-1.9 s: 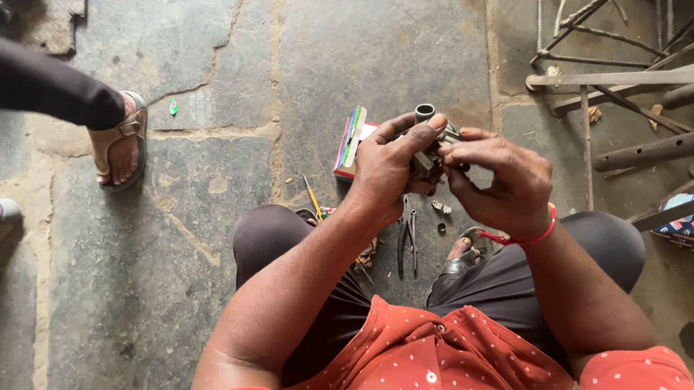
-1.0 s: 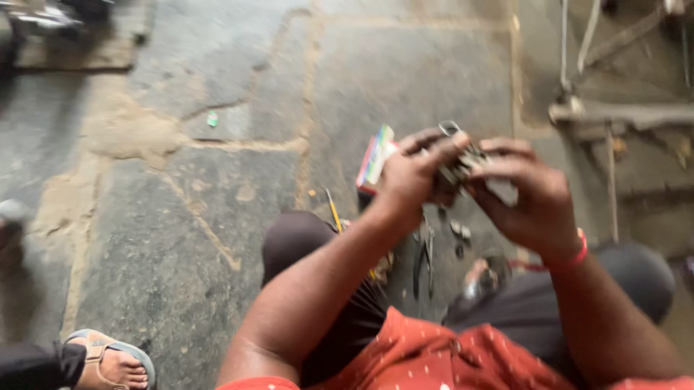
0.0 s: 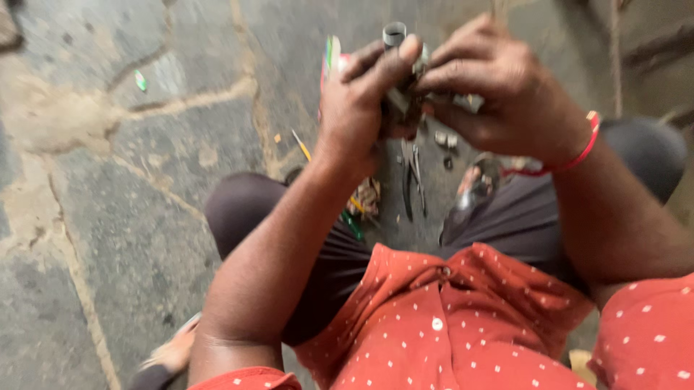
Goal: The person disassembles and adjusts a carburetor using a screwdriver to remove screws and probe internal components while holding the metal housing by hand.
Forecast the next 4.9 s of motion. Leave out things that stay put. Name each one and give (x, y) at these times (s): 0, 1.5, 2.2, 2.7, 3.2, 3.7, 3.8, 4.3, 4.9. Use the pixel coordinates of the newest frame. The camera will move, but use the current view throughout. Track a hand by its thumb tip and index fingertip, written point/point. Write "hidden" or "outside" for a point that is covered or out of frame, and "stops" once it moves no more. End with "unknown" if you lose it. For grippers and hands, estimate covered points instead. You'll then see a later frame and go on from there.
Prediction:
metal carburetor: (404, 87) (222, 33) outside (329, 19) (362, 16) (370, 26) (372, 25) (370, 27) (378, 36)
large green and yellow screwdriver: (354, 200) (360, 152) (355, 125) outside outside outside outside outside outside
left hand: (410, 47)/(414, 60) (169, 22)/(199, 29) outside outside outside (357, 0)/outside outside (357, 2)/outside (372, 10)/(366, 4)
right hand: (431, 112)/(429, 91) (355, 156)/(358, 125) (363, 121)/(369, 131) outside outside outside outside outside (511, 22)/outside

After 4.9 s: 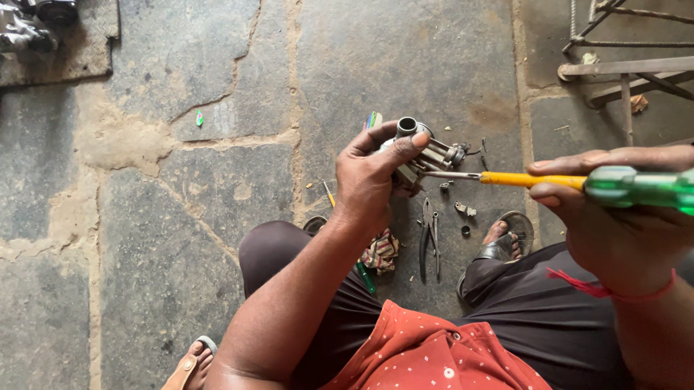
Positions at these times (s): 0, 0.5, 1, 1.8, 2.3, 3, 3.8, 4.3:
metal carburetor: (421, 156) (432, 166) (438, 172) (440, 175) (440, 176) (438, 174) (437, 172) (445, 177)
large green and yellow screwdriver: (566, 182) (562, 165) (560, 165) (561, 157) (540, 156) (543, 152) (576, 169) (587, 158)
left hand: (419, 139)/(414, 126) (424, 142)/(427, 141) (428, 146)/(432, 148) (430, 149)/(432, 156) (429, 148)/(431, 156) (427, 146)/(430, 153) (426, 145)/(429, 148) (434, 151)/(436, 155)
right hand: (543, 179)/(576, 162) (525, 179)/(534, 146) (507, 179)/(516, 149) (507, 185)/(499, 150) (481, 177)/(491, 147) (494, 187)/(494, 157) (512, 192)/(512, 162) (519, 189)/(526, 155)

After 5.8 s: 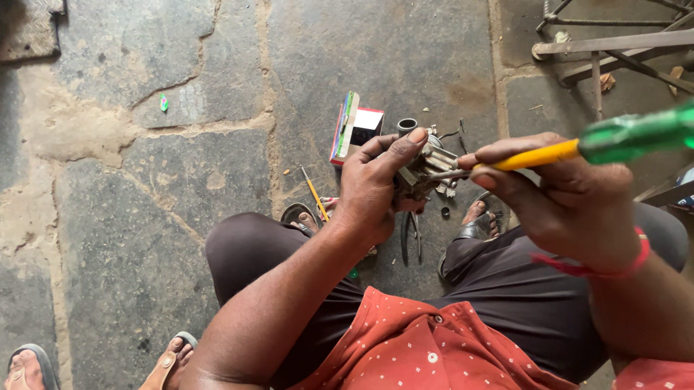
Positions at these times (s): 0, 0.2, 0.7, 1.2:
large green and yellow screwdriver: (564, 151) (551, 147) (574, 163) (571, 143)
right hand: (482, 176)/(484, 149) (466, 171)/(483, 147) (496, 184)/(488, 156) (510, 185)/(508, 129)

